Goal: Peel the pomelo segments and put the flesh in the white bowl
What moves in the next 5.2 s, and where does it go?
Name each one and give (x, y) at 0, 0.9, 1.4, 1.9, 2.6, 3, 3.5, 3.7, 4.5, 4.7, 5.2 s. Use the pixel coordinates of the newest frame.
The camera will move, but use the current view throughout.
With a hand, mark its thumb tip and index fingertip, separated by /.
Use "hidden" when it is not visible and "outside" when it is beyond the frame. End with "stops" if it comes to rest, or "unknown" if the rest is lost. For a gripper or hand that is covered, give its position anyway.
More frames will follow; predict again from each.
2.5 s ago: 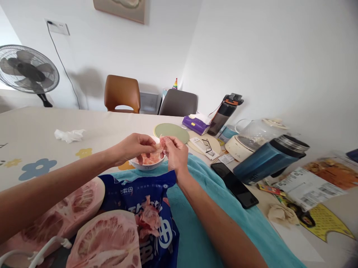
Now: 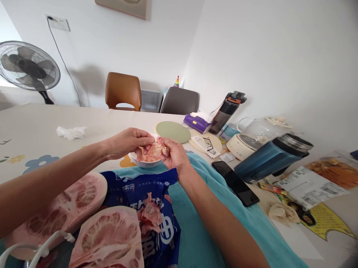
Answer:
left hand: (157, 141)/(151, 150) (162, 148)/(160, 151) (154, 152)/(154, 155) (149, 145)/(148, 145) (151, 141)/(152, 141) (157, 147)/(157, 147) (157, 147)/(156, 149) (156, 144)/(156, 144) (153, 138)/(154, 140) (162, 145)/(159, 145) (154, 144)/(157, 146)

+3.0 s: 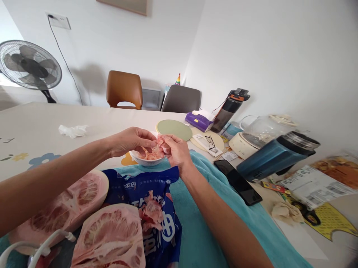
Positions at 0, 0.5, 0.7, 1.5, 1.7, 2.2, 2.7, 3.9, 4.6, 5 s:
left hand: (158, 145)/(158, 146) (158, 145)/(157, 147) (158, 142)/(157, 142) (154, 136)/(155, 138) (163, 143)/(160, 143) (155, 142)/(158, 144) (154, 143)/(156, 145) (146, 131)/(149, 130) (164, 146)/(164, 145) (159, 144)/(159, 147)

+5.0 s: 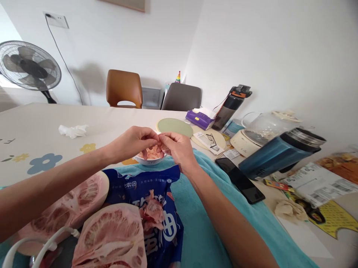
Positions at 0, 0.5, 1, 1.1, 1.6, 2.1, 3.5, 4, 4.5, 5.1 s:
pink pomelo segment: (159, 139) (158, 140) (157, 140) (157, 141) (160, 142) (166, 137) (77, 255) (71, 234) (63, 235) (63, 232)
left hand: (159, 143)/(159, 146) (158, 139)/(158, 142) (155, 143)/(156, 146) (154, 142)/(155, 146) (150, 136)/(149, 138) (143, 131)/(143, 134) (78, 252)/(83, 244) (68, 241)/(72, 243) (66, 240)/(75, 240) (75, 236)/(85, 232)
right hand: (159, 136)/(157, 139) (160, 136)/(159, 137) (158, 137)/(157, 141) (158, 137)/(157, 141) (160, 134)/(159, 137) (167, 129)/(165, 132) (146, 190)/(134, 198) unknown

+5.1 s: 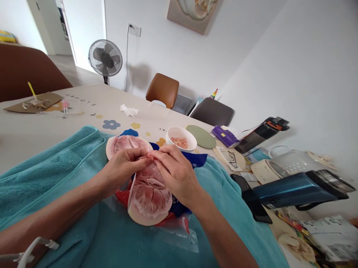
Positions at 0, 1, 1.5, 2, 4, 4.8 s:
left hand: (157, 160)/(154, 164) (155, 162)/(151, 168) (158, 161)/(153, 168) (156, 160)/(159, 160) (155, 152)/(155, 155) (152, 154)/(152, 153)
right hand: (157, 159)/(147, 152) (165, 149)/(162, 151) unknown

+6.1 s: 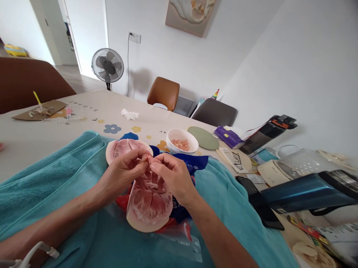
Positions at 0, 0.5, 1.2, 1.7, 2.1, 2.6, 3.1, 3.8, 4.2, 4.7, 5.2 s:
left hand: (155, 162)/(152, 164) (152, 163)/(152, 164) (154, 162)/(156, 161) (157, 163)/(155, 163) (155, 165)/(156, 163) (152, 160)/(148, 176) (153, 164)/(151, 170) (154, 165)/(157, 154) (153, 166)/(151, 168) (151, 159)/(147, 159) (153, 161)/(150, 159)
right hand: (150, 162)/(152, 169) (156, 162)/(147, 162) (158, 159)/(157, 161) (157, 164)/(153, 151) (158, 160)/(155, 160) (162, 164)/(161, 165) (193, 128)/(190, 126) (158, 168)/(151, 162) (161, 168)/(159, 173) (180, 142)/(177, 145) unknown

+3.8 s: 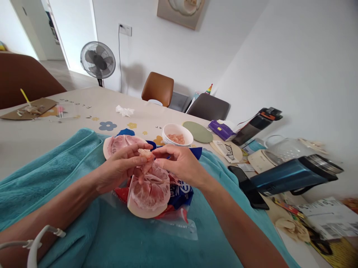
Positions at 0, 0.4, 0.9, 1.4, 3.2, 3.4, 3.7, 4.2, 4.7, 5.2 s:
left hand: (152, 157)/(155, 147) (151, 158)/(149, 160) (149, 152)/(145, 152) (150, 153)/(147, 152) (149, 152)/(149, 154) (148, 151)/(148, 153) (147, 148)/(146, 150) (150, 151)/(146, 152) (146, 157)/(145, 160) (149, 154)/(147, 152)
right hand: (156, 160)/(149, 155) (159, 160)/(157, 164) (175, 135)/(173, 138) unknown

